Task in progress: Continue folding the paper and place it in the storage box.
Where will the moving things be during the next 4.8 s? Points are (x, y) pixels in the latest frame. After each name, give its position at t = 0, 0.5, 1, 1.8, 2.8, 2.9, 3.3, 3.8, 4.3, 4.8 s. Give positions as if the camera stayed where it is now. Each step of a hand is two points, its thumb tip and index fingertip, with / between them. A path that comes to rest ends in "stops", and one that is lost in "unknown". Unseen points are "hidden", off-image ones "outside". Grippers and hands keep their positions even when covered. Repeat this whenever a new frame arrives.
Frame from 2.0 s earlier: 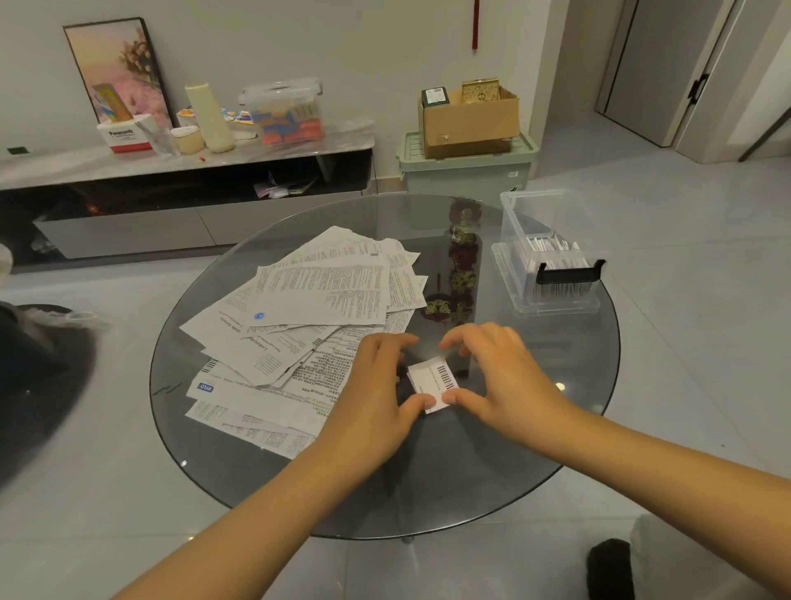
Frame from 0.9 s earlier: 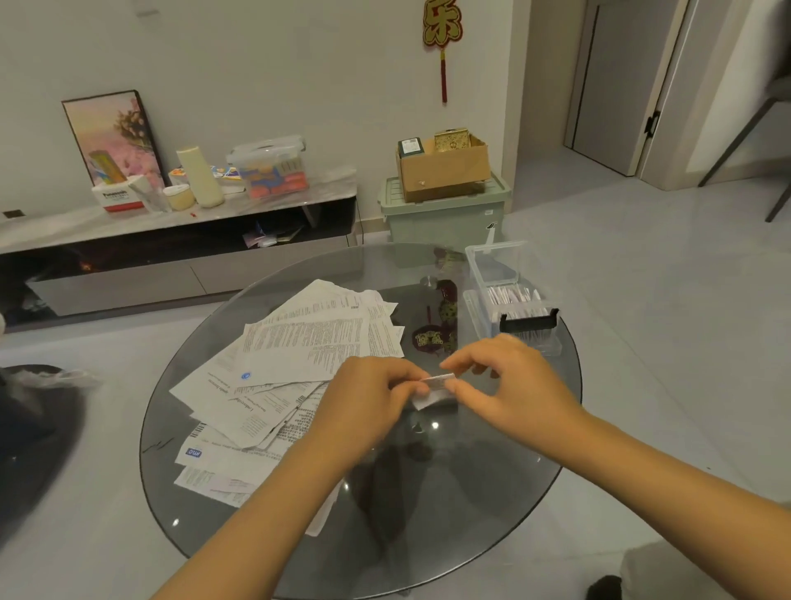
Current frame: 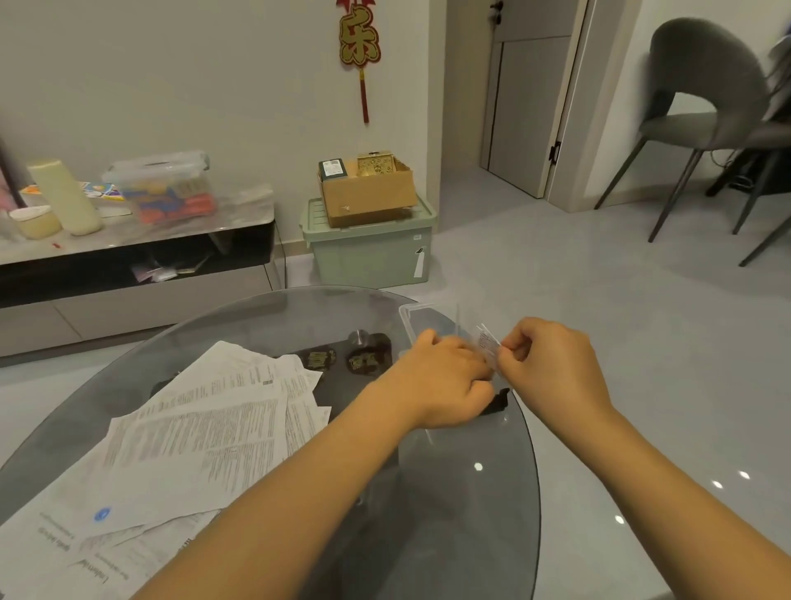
small folded white leaflet with bold print: (487, 343) (485, 346) (494, 370) hidden hidden hidden hidden hidden hidden hidden
printed leaflet with round blue logo: (192, 460) (192, 460) (192, 460) (192, 460) (233, 465) (281, 469) (323, 537) (326, 526) (317, 539) (321, 529)
left hand: (487, 378)/(486, 387) (478, 378)/(474, 383) (480, 381)/(495, 350) (343, 464)/(339, 414) (291, 480)/(309, 491) (298, 505)/(320, 508) (269, 558)/(273, 552) (304, 589)/(251, 486) (304, 595)/(305, 559) (305, 592)/(312, 522)
right hand: (510, 346)/(507, 352) (508, 342)/(506, 347) (507, 351)/(498, 352) (397, 433)/(382, 418) (339, 507)/(317, 440) (342, 517)/(317, 445) (354, 561)/(366, 530) (345, 543)/(355, 432) (335, 584)/(317, 541) (330, 572)/(329, 551)

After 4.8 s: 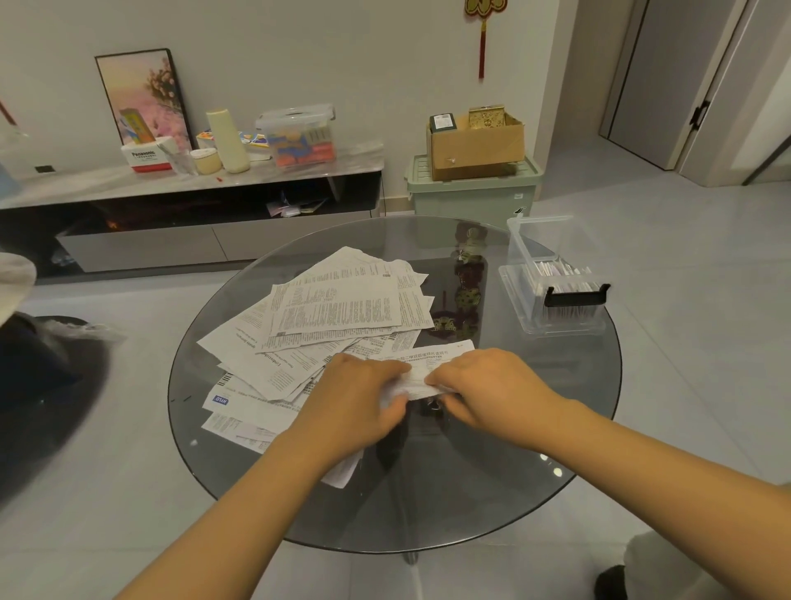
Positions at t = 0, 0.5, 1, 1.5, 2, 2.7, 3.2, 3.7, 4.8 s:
printed leaflet with round blue logo: (423, 369) (433, 389) (440, 396) (457, 420) (452, 412) (435, 395) (432, 399) (433, 401) (506, 318)
left hand: (416, 387)/(418, 358) (423, 389)/(424, 375) (408, 395)/(418, 382) (454, 450)/(464, 415) (472, 482)/(470, 418) (439, 408)/(443, 363) (433, 412)/(435, 363) (446, 426)/(435, 409) (501, 290)/(508, 290)
right hand: (432, 388)/(429, 383) (443, 376)/(443, 363) (457, 398)/(439, 367) (480, 463)/(450, 418) (476, 429)/(459, 425) (443, 406)/(434, 368) (443, 412)/(429, 379) (431, 419)/(420, 396) (522, 289)/(521, 294)

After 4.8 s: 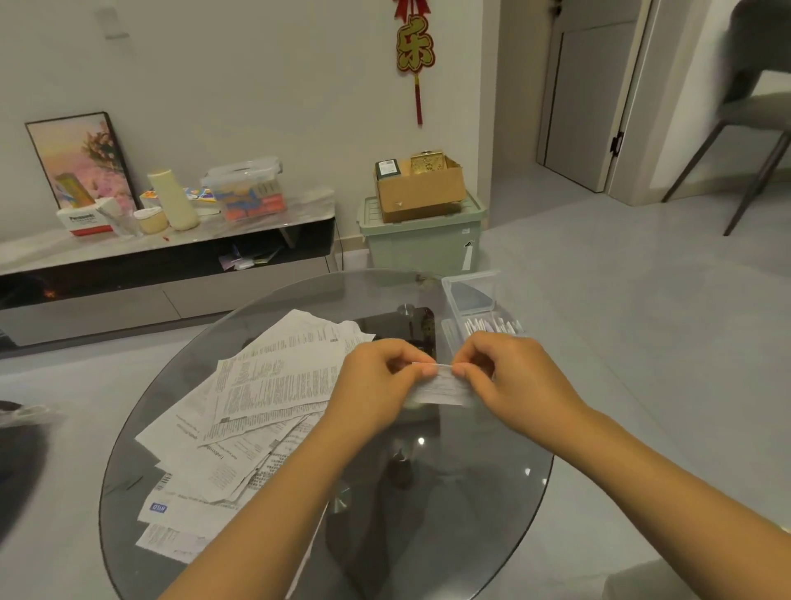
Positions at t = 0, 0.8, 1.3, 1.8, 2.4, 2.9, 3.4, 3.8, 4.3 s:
printed leaflet with round blue logo: (442, 386) (523, 293) (521, 302) (517, 330) hidden hidden hidden hidden hidden
printed leaflet with small dark square code: (279, 381) (279, 381) (279, 381) (279, 381) (279, 381) (279, 381) (279, 381) (291, 380) (298, 379)
left hand: (433, 362)/(439, 363) (525, 331)/(525, 330) (530, 342)/(509, 342) (526, 341)/(517, 326) (538, 345)/(533, 320) (457, 361)/(444, 320) (357, 407)/(327, 364) (348, 395)/(328, 375) (337, 392)/(344, 394)
right hand: (451, 360)/(451, 366) (543, 288)/(542, 297) (540, 295)/(541, 303) (529, 310)/(520, 310) (540, 303)/(529, 278) (470, 331)/(456, 309) (405, 409)/(389, 380) (397, 415)/(381, 389) (401, 414)/(385, 388)

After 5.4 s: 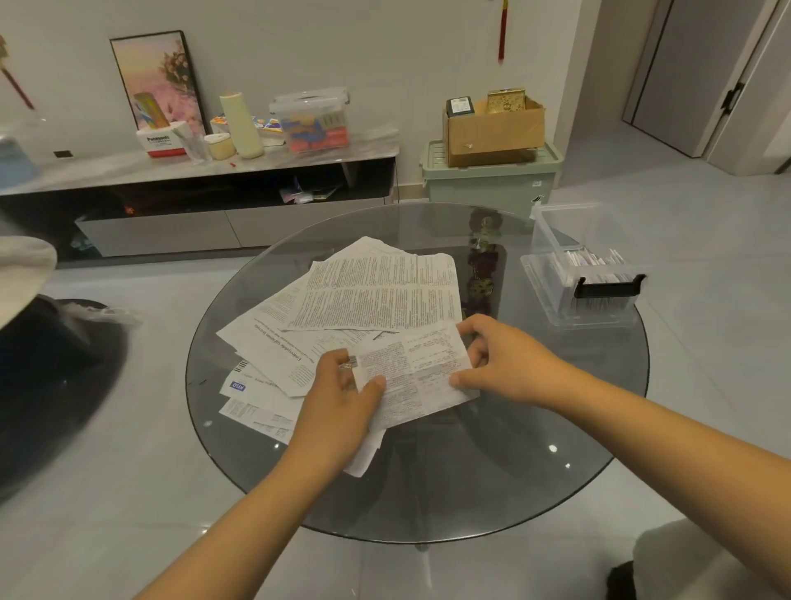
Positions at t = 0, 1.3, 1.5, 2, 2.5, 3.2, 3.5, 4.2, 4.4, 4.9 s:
printed leaflet with small dark square code: (412, 372) (438, 389) (434, 384) (446, 391) (452, 408) (451, 407) (455, 401) (449, 395) (446, 397) (470, 348)
left hand: (376, 371)/(363, 349) (412, 390)/(421, 374) (407, 394)/(412, 356) (414, 400)/(420, 401) (472, 448)/(464, 385) (478, 472)/(469, 385) (479, 427)/(470, 429) (455, 405)/(447, 351) (455, 410)/(447, 354) (464, 351)/(462, 345)
right hand: (446, 379)/(445, 335) (449, 394)/(470, 398) (448, 380)/(473, 377) (459, 387)/(444, 353) (473, 440)/(449, 401) (485, 433)/(483, 438) (474, 401)/(473, 413) (448, 407)/(454, 351) (449, 406)/(452, 353) (479, 352)/(486, 352)

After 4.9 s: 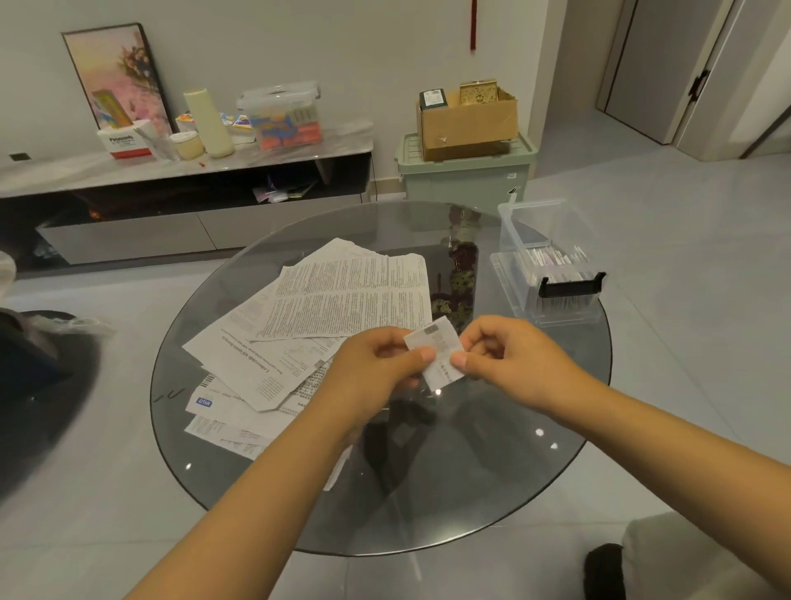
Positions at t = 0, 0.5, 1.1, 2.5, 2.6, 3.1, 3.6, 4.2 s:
printed leaflet with small dark square code: (438, 353) (504, 245) (624, 208) (589, 255) hidden hidden hidden hidden
left hand: (431, 356)/(430, 350) (485, 241)/(496, 251) (565, 221)/(571, 220) (577, 248)/(594, 243) (581, 250)/(598, 241) (588, 255)/(596, 250) (460, 287)/(465, 262) (401, 346)/(369, 297)
right hand: (447, 357)/(453, 356) (526, 245)/(527, 222) (617, 211)/(617, 197) (615, 242)/(590, 240) (622, 246)/(598, 235) (610, 248)/(595, 233) (491, 283)/(477, 268) (438, 351)/(427, 321)

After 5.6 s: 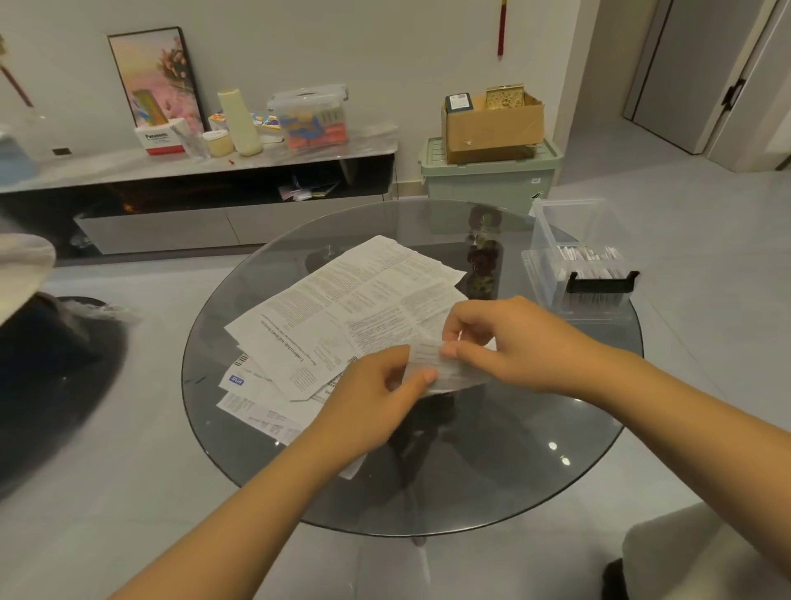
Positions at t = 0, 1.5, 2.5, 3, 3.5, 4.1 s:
larger leaflet with dense text: (445, 365) (467, 384) (466, 382) (454, 377) (460, 373) (465, 384)
left hand: (435, 363)/(451, 351) (448, 412)/(440, 382) (480, 460)/(482, 406) (476, 433)/(466, 431) (438, 385)/(430, 331) (458, 422)/(453, 395)
right hand: (436, 350)/(443, 346) (488, 400)/(509, 383) (500, 445)/(485, 431) (494, 398)/(495, 402) (481, 378)/(469, 314) (509, 393)/(478, 375)

